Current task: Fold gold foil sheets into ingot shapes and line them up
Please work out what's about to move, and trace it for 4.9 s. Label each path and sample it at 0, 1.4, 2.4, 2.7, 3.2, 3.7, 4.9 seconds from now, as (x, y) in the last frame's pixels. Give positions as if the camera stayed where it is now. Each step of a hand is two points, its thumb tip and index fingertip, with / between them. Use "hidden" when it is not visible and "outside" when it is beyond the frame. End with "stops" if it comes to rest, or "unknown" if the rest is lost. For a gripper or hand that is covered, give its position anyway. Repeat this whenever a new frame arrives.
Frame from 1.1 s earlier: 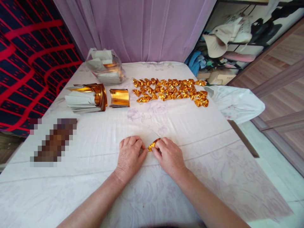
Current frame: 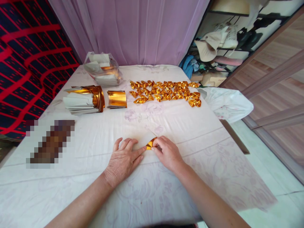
left hand: (141, 155)/(146, 149) (143, 158)/(143, 150) (149, 158)/(149, 149) (146, 151)/(146, 148) (148, 147)/(146, 147) (145, 147)/(145, 148) (144, 158)/(147, 149)
right hand: (155, 147)/(154, 148) (155, 147)/(154, 149) (161, 147)/(152, 142) (158, 149)/(152, 144) (157, 149)/(152, 145) (158, 146)/(153, 146) (153, 144)/(153, 147)

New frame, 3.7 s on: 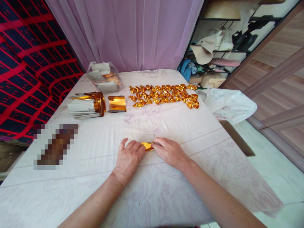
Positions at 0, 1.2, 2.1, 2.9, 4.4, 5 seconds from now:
left hand: (144, 149)/(144, 150) (142, 159)/(146, 151) (144, 159)/(147, 151) (144, 159)/(147, 151) (143, 159)/(147, 150) (140, 151)/(145, 149)
right hand: (156, 147)/(152, 148) (152, 146)/(152, 149) (152, 145)/(153, 148) (152, 145)/(152, 148) (152, 151)/(147, 152) (151, 154)/(145, 151)

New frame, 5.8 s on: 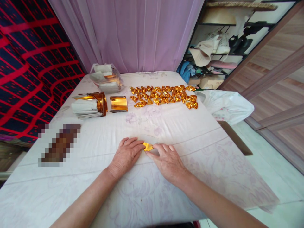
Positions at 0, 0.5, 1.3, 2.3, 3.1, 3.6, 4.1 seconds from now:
right hand: (152, 157)/(146, 153) (154, 157)/(148, 154) (154, 156)/(150, 152) (152, 149)/(151, 150) (151, 144)/(152, 147) (150, 143)/(152, 144) (150, 142)/(152, 144)

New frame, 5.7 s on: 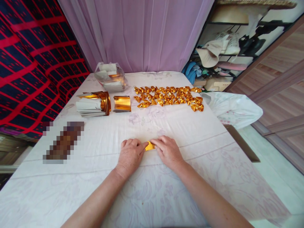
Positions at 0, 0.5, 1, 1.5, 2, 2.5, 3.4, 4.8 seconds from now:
left hand: (143, 149)/(148, 144) (144, 148)/(147, 144) (143, 147)/(147, 143) (137, 149)/(144, 147) (146, 155)/(148, 150) (145, 150)/(145, 146) (144, 150)/(146, 144) (143, 162)/(150, 154)
right hand: (156, 146)/(151, 143) (155, 147)/(148, 143) (162, 150)/(155, 148) (160, 154)/(155, 149) (159, 155)/(155, 150) (159, 155)/(154, 152) (159, 156)/(153, 153) (159, 155)/(151, 153)

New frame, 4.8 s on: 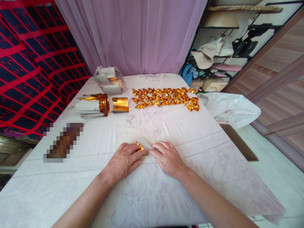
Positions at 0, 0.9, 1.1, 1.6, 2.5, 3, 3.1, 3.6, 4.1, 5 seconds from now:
left hand: (140, 160)/(146, 153) (140, 152)/(142, 152) (141, 154)/(142, 153) (141, 155)/(143, 151) stops
right hand: (155, 154)/(148, 151) (147, 155)/(147, 157) (147, 154)/(147, 156) (148, 152)/(147, 153) (148, 151)/(148, 152) (148, 152)/(148, 152) (147, 151)/(147, 153) (147, 152)/(148, 150) (152, 149)/(151, 149) (152, 151)/(150, 149)

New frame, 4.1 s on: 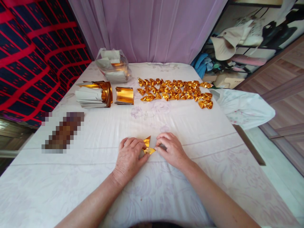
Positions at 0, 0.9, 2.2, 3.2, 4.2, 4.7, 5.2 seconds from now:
left hand: (148, 152)/(147, 149) (146, 153)/(146, 149) (141, 149)/(146, 148) (139, 153)/(143, 148) (144, 160)/(150, 151) stops
right hand: (157, 146)/(157, 147) (157, 148)/(155, 146) (162, 144)/(154, 141) (153, 152)/(149, 151) (151, 148)/(149, 149) (154, 147)/(152, 149) (154, 148)/(152, 149)

